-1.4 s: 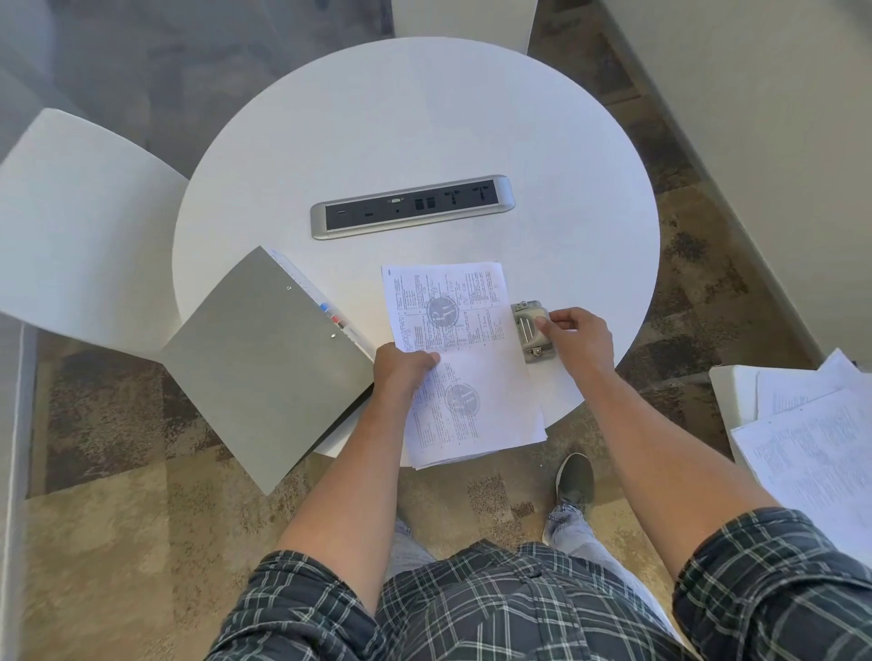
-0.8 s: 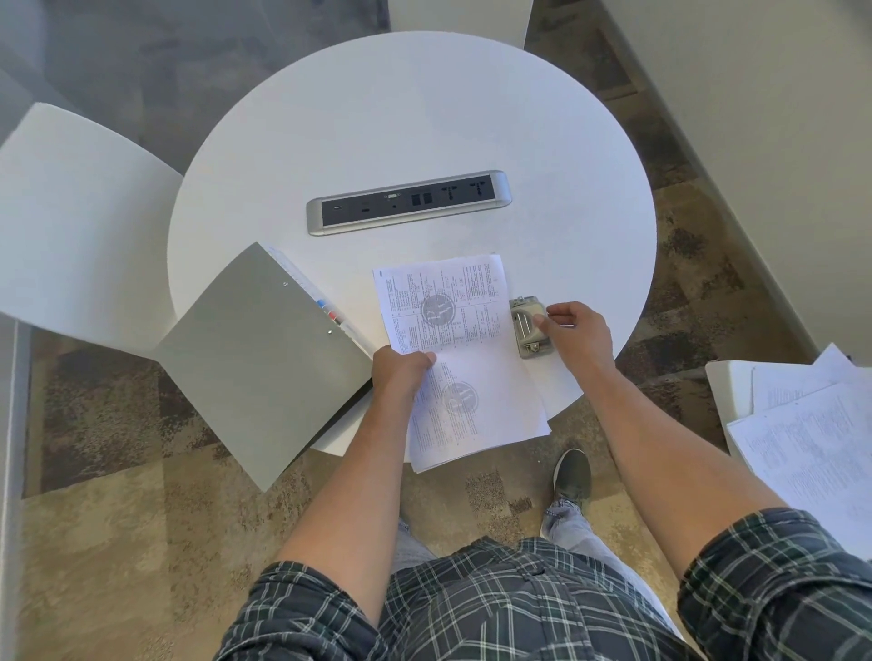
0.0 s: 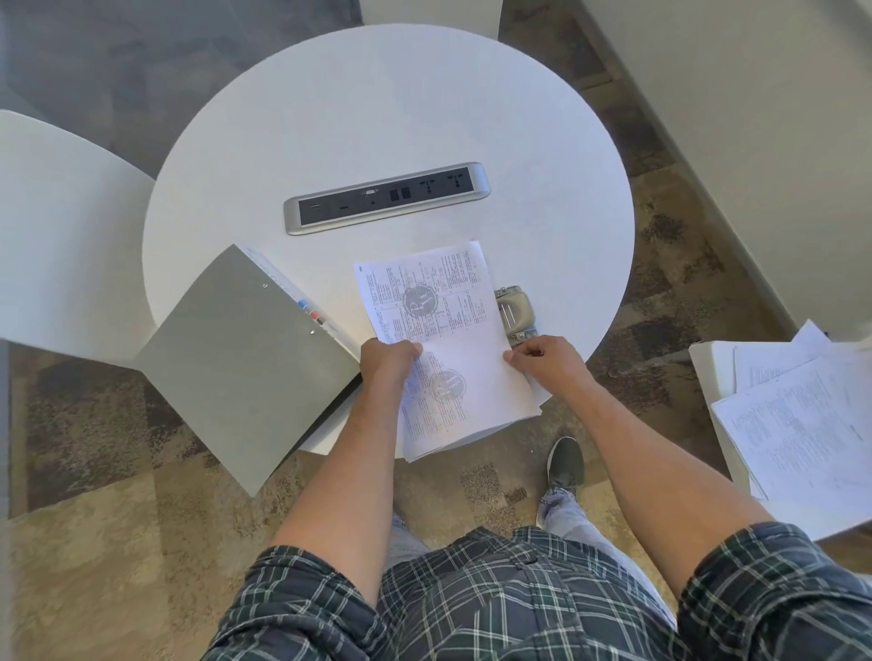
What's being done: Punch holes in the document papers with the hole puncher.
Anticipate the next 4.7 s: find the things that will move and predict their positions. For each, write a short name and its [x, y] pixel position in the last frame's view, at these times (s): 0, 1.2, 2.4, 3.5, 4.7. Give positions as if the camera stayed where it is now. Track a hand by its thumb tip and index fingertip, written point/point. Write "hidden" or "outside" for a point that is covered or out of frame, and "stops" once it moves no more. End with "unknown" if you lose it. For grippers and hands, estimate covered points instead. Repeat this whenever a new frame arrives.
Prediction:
left hand: [417, 348]/[400, 344] [436, 341]/[418, 336] [434, 334]/[420, 326] [477, 309]/[483, 296] [451, 273]/[435, 264]
right hand: [507, 352]/[514, 364] [527, 343]/[539, 362] [522, 340]/[543, 326] stops

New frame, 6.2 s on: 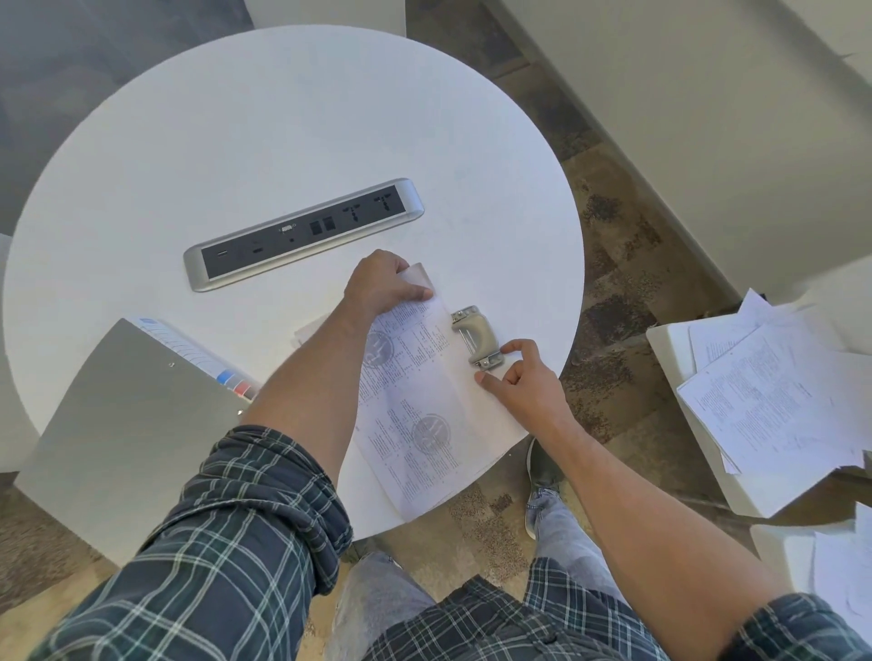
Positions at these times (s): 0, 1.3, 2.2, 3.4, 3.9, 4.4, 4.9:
left hand: [429, 298]/[396, 287] [433, 287]/[404, 280] [442, 292]/[423, 277] [408, 459]/[355, 490] [402, 448]/[397, 470] [403, 428]/[393, 433] [386, 383]/[376, 380]
right hand: [481, 373]/[503, 355] [478, 338]/[486, 323] [466, 353]/[488, 330] [470, 353]/[487, 328] [470, 354]/[486, 327] [472, 354]/[488, 326] [471, 345]/[486, 323]

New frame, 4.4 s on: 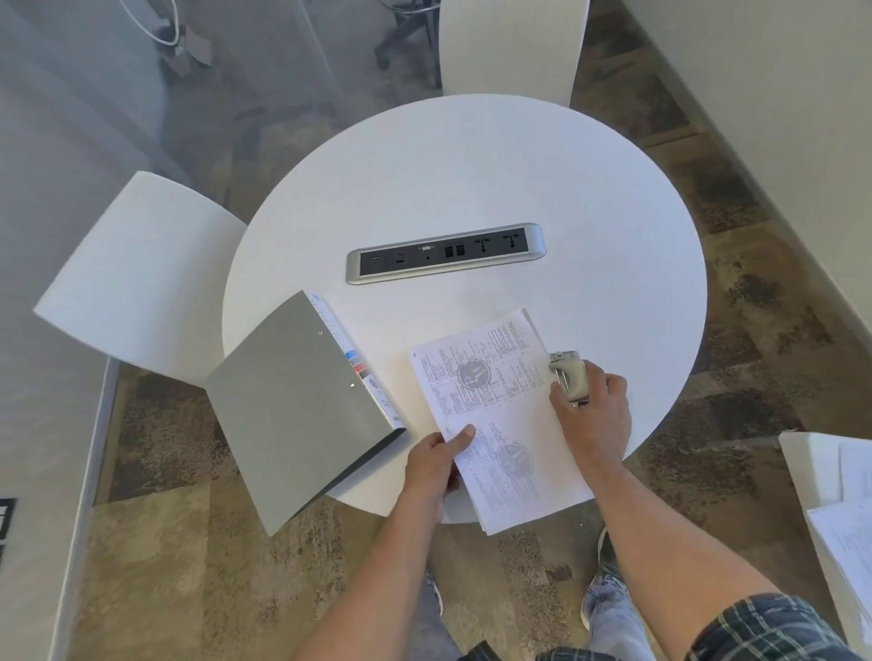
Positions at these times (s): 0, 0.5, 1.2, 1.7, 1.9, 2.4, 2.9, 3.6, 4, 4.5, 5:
stack of printed papers: [500, 416] [502, 411] [499, 408] [495, 404] [496, 407] [499, 401] [502, 398] [495, 406] [496, 411] stops
left hand: [477, 433]/[468, 438] [473, 391]/[465, 386] [473, 392]/[463, 383] [469, 389]/[455, 381] [469, 391]/[455, 385] [468, 383]/[459, 379] [474, 385]/[463, 380] [470, 393]/[458, 388] [471, 395]/[459, 391] [481, 414]/[466, 401] [493, 442]/[477, 425]
right hand: [559, 389]/[581, 368] [560, 380]/[580, 365] [575, 375]/[575, 367] [573, 377]/[573, 368] [572, 376]/[573, 367] [571, 375]/[571, 368] [571, 375]/[570, 369] [578, 392]/[579, 382] [571, 428]/[576, 440] [580, 427]/[588, 439] [574, 427]/[600, 389]

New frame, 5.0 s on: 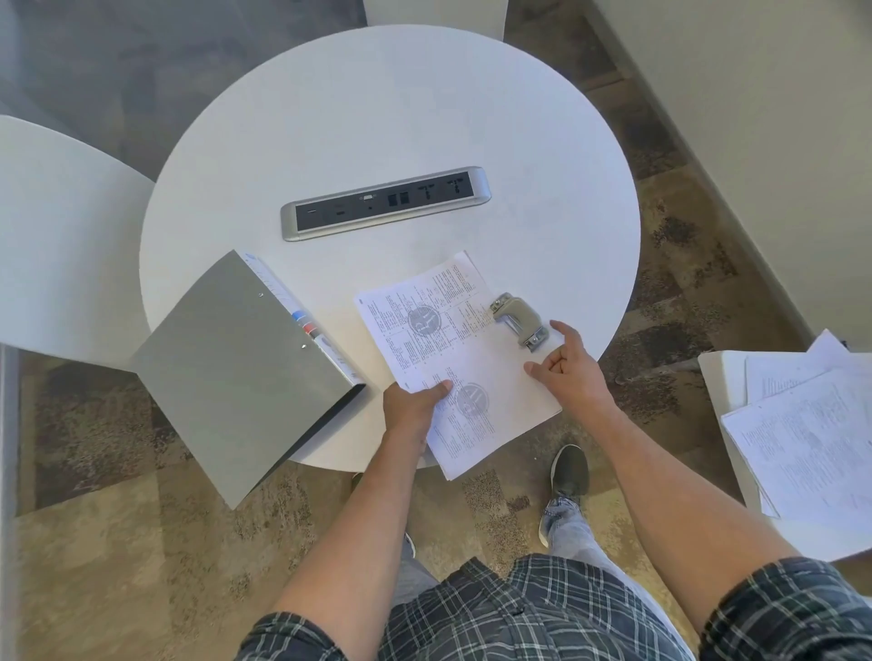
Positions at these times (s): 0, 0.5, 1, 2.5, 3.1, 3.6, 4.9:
left hand: [454, 387]/[437, 373] [443, 395]/[425, 380] [436, 389]/[420, 374] [442, 375]/[428, 358] [412, 335]/[412, 335] stops
right hand: [528, 364]/[549, 327] [524, 362]/[540, 350] [520, 363]/[538, 352] [526, 366]/[537, 349] [526, 310]/[527, 313] [529, 318]/[533, 337] [527, 318]/[539, 343]

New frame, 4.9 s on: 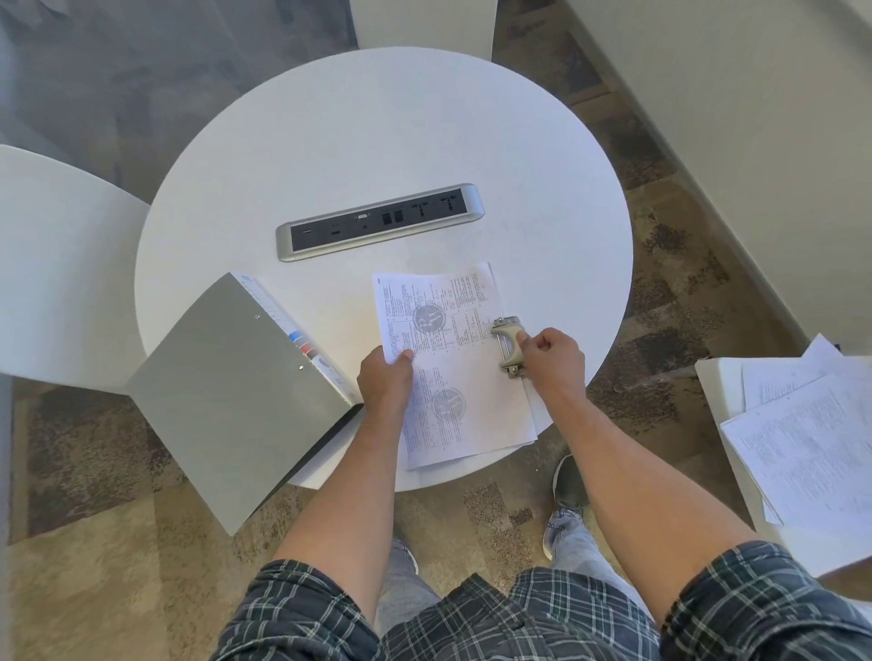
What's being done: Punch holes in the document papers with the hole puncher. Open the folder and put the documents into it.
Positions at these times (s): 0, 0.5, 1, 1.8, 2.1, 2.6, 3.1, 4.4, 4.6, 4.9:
stack of printed papers: [452, 363] [454, 360] [449, 357] [446, 382] [452, 384] [451, 389] [433, 396] stops
metal hole puncher: [512, 346] [513, 346] [510, 347] [539, 333] [545, 328] stops
gray ring binder folder: [240, 399] [240, 399] [240, 399] [240, 399] [240, 399] [240, 399] [240, 399] [305, 358] [306, 361] [316, 352]
left hand: [405, 349]/[406, 353] [405, 348]/[405, 352] [404, 348]/[403, 352] [401, 353]/[403, 358] [414, 355]/[414, 359] [414, 358]/[392, 358] [353, 438]/[362, 443] [268, 473]/[233, 490] [243, 463]/[212, 465] [326, 415]/[287, 396]
right hand: [524, 333]/[536, 358] [521, 335]/[536, 358] [517, 340]/[559, 355] [560, 322]/[561, 335] [567, 319]/[570, 333] [552, 315]/[567, 311] [349, 417]/[329, 366] [368, 416]/[361, 407] [362, 430]/[363, 415] [369, 426]/[366, 420]

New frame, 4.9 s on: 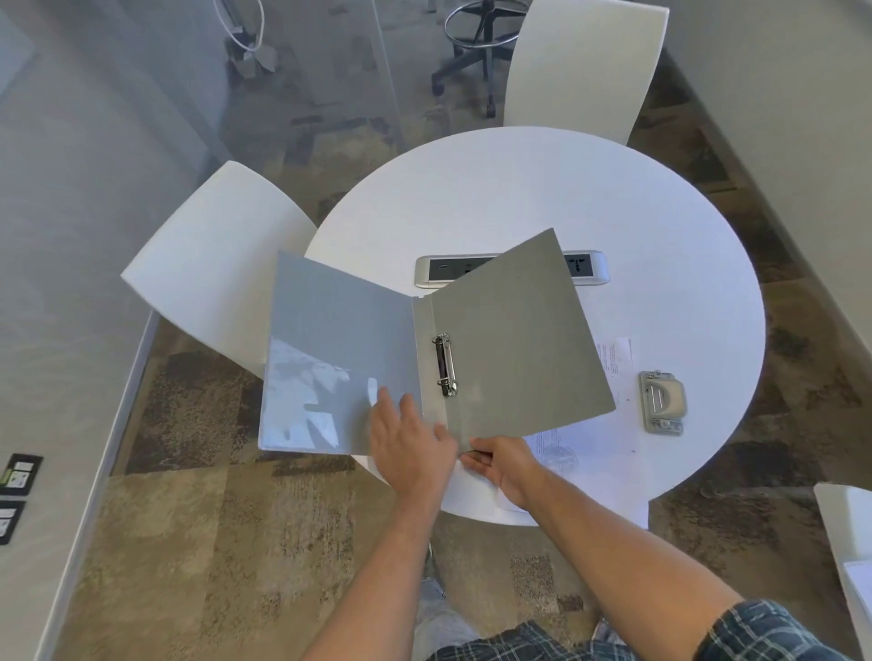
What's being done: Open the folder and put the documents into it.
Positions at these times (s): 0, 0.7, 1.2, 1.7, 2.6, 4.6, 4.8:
stack of printed papers: [589, 436] [589, 436] [589, 436] [589, 436] [589, 436] [630, 455] [638, 449]
gray ring binder folder: [433, 371] [432, 363] [434, 365] [444, 363] [437, 363] hidden [474, 359]
left hand: [440, 428]/[410, 402] [461, 410]/[458, 384] [443, 386]/[448, 383] [441, 385]/[446, 390] [434, 387]/[442, 387] unknown
right hand: [470, 450]/[466, 444] [474, 405]/[483, 438] [503, 399]/[508, 404] [476, 414]/[459, 381] [480, 405]/[456, 390] [633, 442]/[635, 441] [648, 441]/[643, 436]

